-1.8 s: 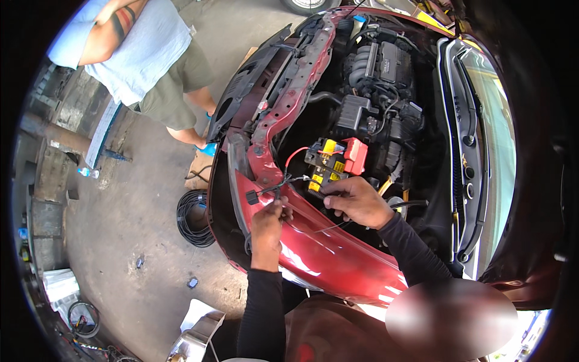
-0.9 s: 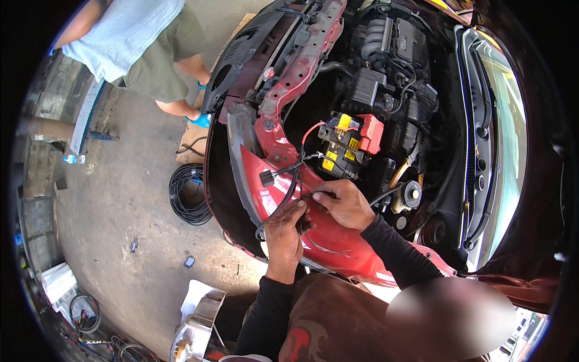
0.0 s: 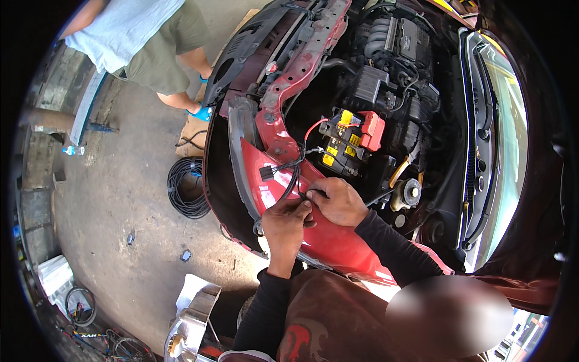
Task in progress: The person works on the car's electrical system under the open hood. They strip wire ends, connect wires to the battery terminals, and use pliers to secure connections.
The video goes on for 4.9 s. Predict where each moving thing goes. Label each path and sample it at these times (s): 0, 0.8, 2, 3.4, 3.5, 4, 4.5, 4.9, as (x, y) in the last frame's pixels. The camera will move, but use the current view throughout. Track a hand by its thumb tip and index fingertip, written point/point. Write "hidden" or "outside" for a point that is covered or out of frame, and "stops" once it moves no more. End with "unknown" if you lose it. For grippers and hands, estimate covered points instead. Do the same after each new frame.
short black corrugated wire sleeve: (373, 201) (314, 196) (324, 198) (334, 207) (337, 207) (371, 176) (368, 176) (371, 181)
wiring harness with relay socket: (297, 164) (298, 165) (293, 168) (301, 173) (301, 174) (305, 153) (316, 156) (318, 153)
left hand: (308, 201)/(307, 201) (300, 207)/(300, 202) (304, 212)/(303, 205) (315, 216)/(314, 214) (317, 218)/(317, 214) (319, 176)/(324, 165) (320, 175)/(325, 166) (325, 174)/(333, 164)
right hand: (311, 194)/(311, 195) (316, 202)/(311, 197) (321, 202)/(307, 192) (323, 213)/(317, 200) (328, 213)/(322, 201) (349, 194)/(352, 187) (329, 176)/(324, 178) (330, 182)/(328, 187)

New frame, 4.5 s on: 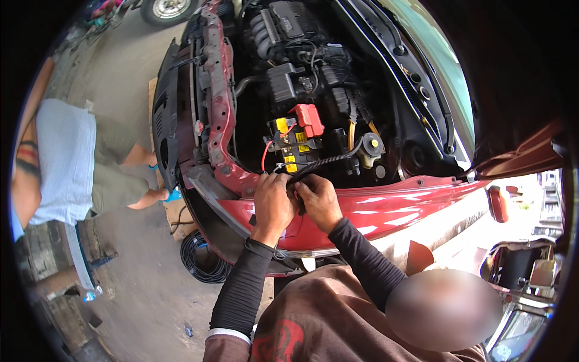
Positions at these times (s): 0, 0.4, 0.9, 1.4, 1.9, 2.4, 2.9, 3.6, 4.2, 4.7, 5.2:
short black corrugated wire sleeve: (327, 160) (333, 163) (338, 166) (333, 160) (335, 172) (338, 177) (338, 177) (341, 179) (343, 180) (328, 162) (312, 178)
wiring harness with relay socket: (279, 174) (280, 171) (283, 169) (284, 168) (281, 169) (271, 176) (267, 183) (272, 180) (268, 189) (266, 187) (257, 182)
left hand: (291, 186)/(290, 178) (294, 184)/(295, 172) (296, 186)/(297, 176) (303, 182)/(300, 173) (303, 185)/(304, 175) (310, 187)/(308, 179) (318, 187)/(315, 177) (325, 192)/(324, 184) (332, 197)/(326, 194) (265, 196)/(258, 181) (253, 187)/(251, 187)
right hand: (298, 182)/(296, 186) (302, 186)/(304, 190) (306, 187)/(308, 187) (309, 183)/(308, 188) (312, 184)/(311, 186) (314, 183)/(315, 186) (320, 184)/(320, 189) (331, 189)/(330, 197) (340, 188)/(337, 196) (370, 178)/(379, 168) (267, 192)/(266, 180)

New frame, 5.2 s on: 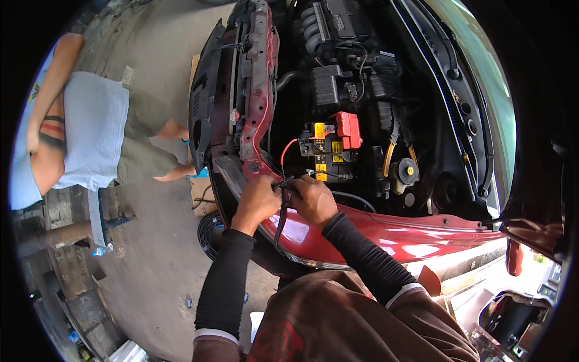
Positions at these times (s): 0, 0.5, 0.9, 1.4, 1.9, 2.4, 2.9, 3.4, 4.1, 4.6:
short black corrugated wire sleeve: (339, 193) (341, 172) (331, 168) (335, 171) (326, 158) (325, 156) (329, 161) (319, 153) (322, 153) (317, 145)
wiring harness with relay socket: (284, 186) (280, 185) (274, 184) (284, 189) (283, 186) (285, 185) (284, 182) (277, 184) (288, 179) (273, 168)
roll of black electrical tape: hidden hidden hidden hidden hidden hidden hidden hidden (377, 170) (268, 185)
left hand: (279, 190)/(277, 189) (276, 191)/(269, 188) (270, 187)/(264, 184) (285, 191)/(272, 188) (285, 177)/(283, 176) (287, 183)/(290, 186) (286, 189)/(286, 193) (280, 188)/(275, 191) (281, 183)/(273, 183) (271, 164)/(258, 168)
right hand: (291, 198)/(293, 185) (294, 184)/(293, 174) (266, 207)/(267, 202) (272, 257)/(272, 254) (360, 257)/(362, 252) (307, 195)/(296, 176) (298, 191)/(290, 181) (443, 130)/(445, 124) (387, 184)/(385, 172) (264, 190)/(267, 190)

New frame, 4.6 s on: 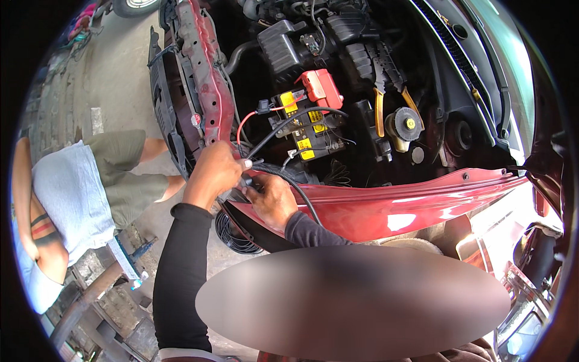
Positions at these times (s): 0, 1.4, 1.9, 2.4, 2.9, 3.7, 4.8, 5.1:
short black corrugated wire sleeve: (289, 120) (287, 127) (291, 133) (293, 134) (299, 133) (289, 133) (301, 141) (311, 139)
wiring harness with relay socket: (248, 165) (261, 185) (258, 182) (252, 185) (251, 184) (259, 187) (270, 194) (267, 204)
roll of black electrical tape: (251, 184) (253, 171) (242, 175) (237, 180) (248, 190) (267, 202) (289, 207) (267, 181)
left hand: (244, 162)/(233, 171) (259, 184)/(258, 186) (250, 184)/(232, 174) (243, 183)/(235, 173) (250, 186)/(247, 185) (253, 187)/(255, 190) (268, 200)/(269, 191) (281, 207)/(276, 199)
right hand: (247, 193)/(252, 189) (267, 183)/(260, 168) (265, 191)/(251, 178) (263, 189)/(251, 179) (263, 187)/(250, 177) (267, 193)/(264, 199) (274, 208)/(282, 208) (250, 190)/(274, 180)

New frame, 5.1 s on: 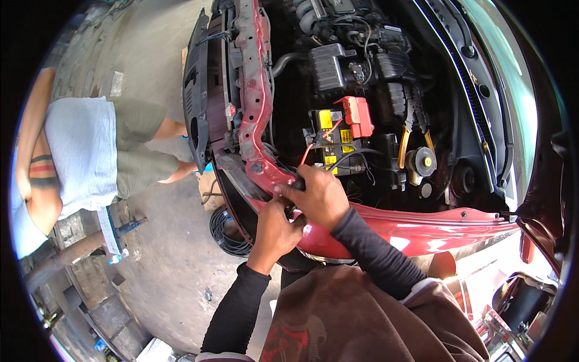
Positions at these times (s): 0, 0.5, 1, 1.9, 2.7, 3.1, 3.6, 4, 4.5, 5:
short black corrugated wire sleeve: (344, 157) (321, 146) (330, 149) (321, 145) (328, 153) (320, 148) (319, 146) (322, 151) (315, 148) (331, 151)
wiring harness with relay socket: (290, 206) (289, 195) (286, 193) (279, 191) (293, 197) (289, 195) (289, 195) (292, 199) (288, 194) (285, 208)
roll of black electrical tape: (297, 185) (283, 180) (283, 194) (288, 214) (302, 191) (276, 186) (287, 213) (301, 215) (302, 209) (282, 189)
left hand: (302, 212)/(298, 204) (280, 194)/(279, 197) (287, 192)/(284, 181) (281, 195)/(278, 197) (295, 204)/(294, 192) (286, 195)/(283, 192) (280, 193)/(288, 198) (289, 202)/(286, 212) (289, 198)/(286, 201) (294, 208)/(290, 204)
right hand: (280, 189)/(302, 185) (298, 200)/(286, 180) (296, 196)/(285, 181) (286, 202)/(280, 210) (289, 201)/(304, 195) (296, 187)/(302, 186) (293, 217)/(287, 206) (295, 204)/(291, 214) (296, 211)/(294, 210) (265, 196)/(289, 193)

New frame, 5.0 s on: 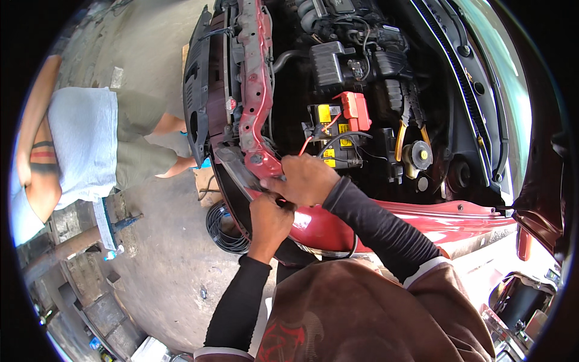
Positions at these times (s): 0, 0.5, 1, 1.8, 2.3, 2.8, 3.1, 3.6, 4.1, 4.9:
short black corrugated wire sleeve: (329, 143) (313, 144) (320, 145) (323, 145) (321, 136) (317, 140) (319, 139) (328, 141) (323, 140) (309, 132)
wiring harness with relay socket: (284, 198) (289, 190) (292, 191) (292, 190) (295, 195) (293, 187) (293, 182) (286, 189) (287, 187) (280, 181)
roll of black electrical tape: (281, 178) (287, 206) (306, 203) (305, 202) (302, 175) (276, 180) (288, 200) (308, 195) (294, 194) (396, 143)
left hand: (292, 199)/(288, 195) (280, 188)/(287, 194) (288, 194)/(289, 203) (291, 193)/(287, 197) (302, 207)/(296, 196) (286, 180)/(290, 189) (283, 175)/(287, 192) (288, 191)/(286, 196) (287, 192)/(284, 198) (290, 187)/(288, 187)
right hand: (265, 185)/(288, 183) (295, 212)/(287, 199) (294, 198)/(295, 207) (298, 202)/(297, 205) (287, 178)/(301, 182) (309, 207)/(306, 201) (292, 199)/(284, 193) (292, 197)/(296, 201) (288, 196)/(291, 197) (393, 160)/(393, 148)

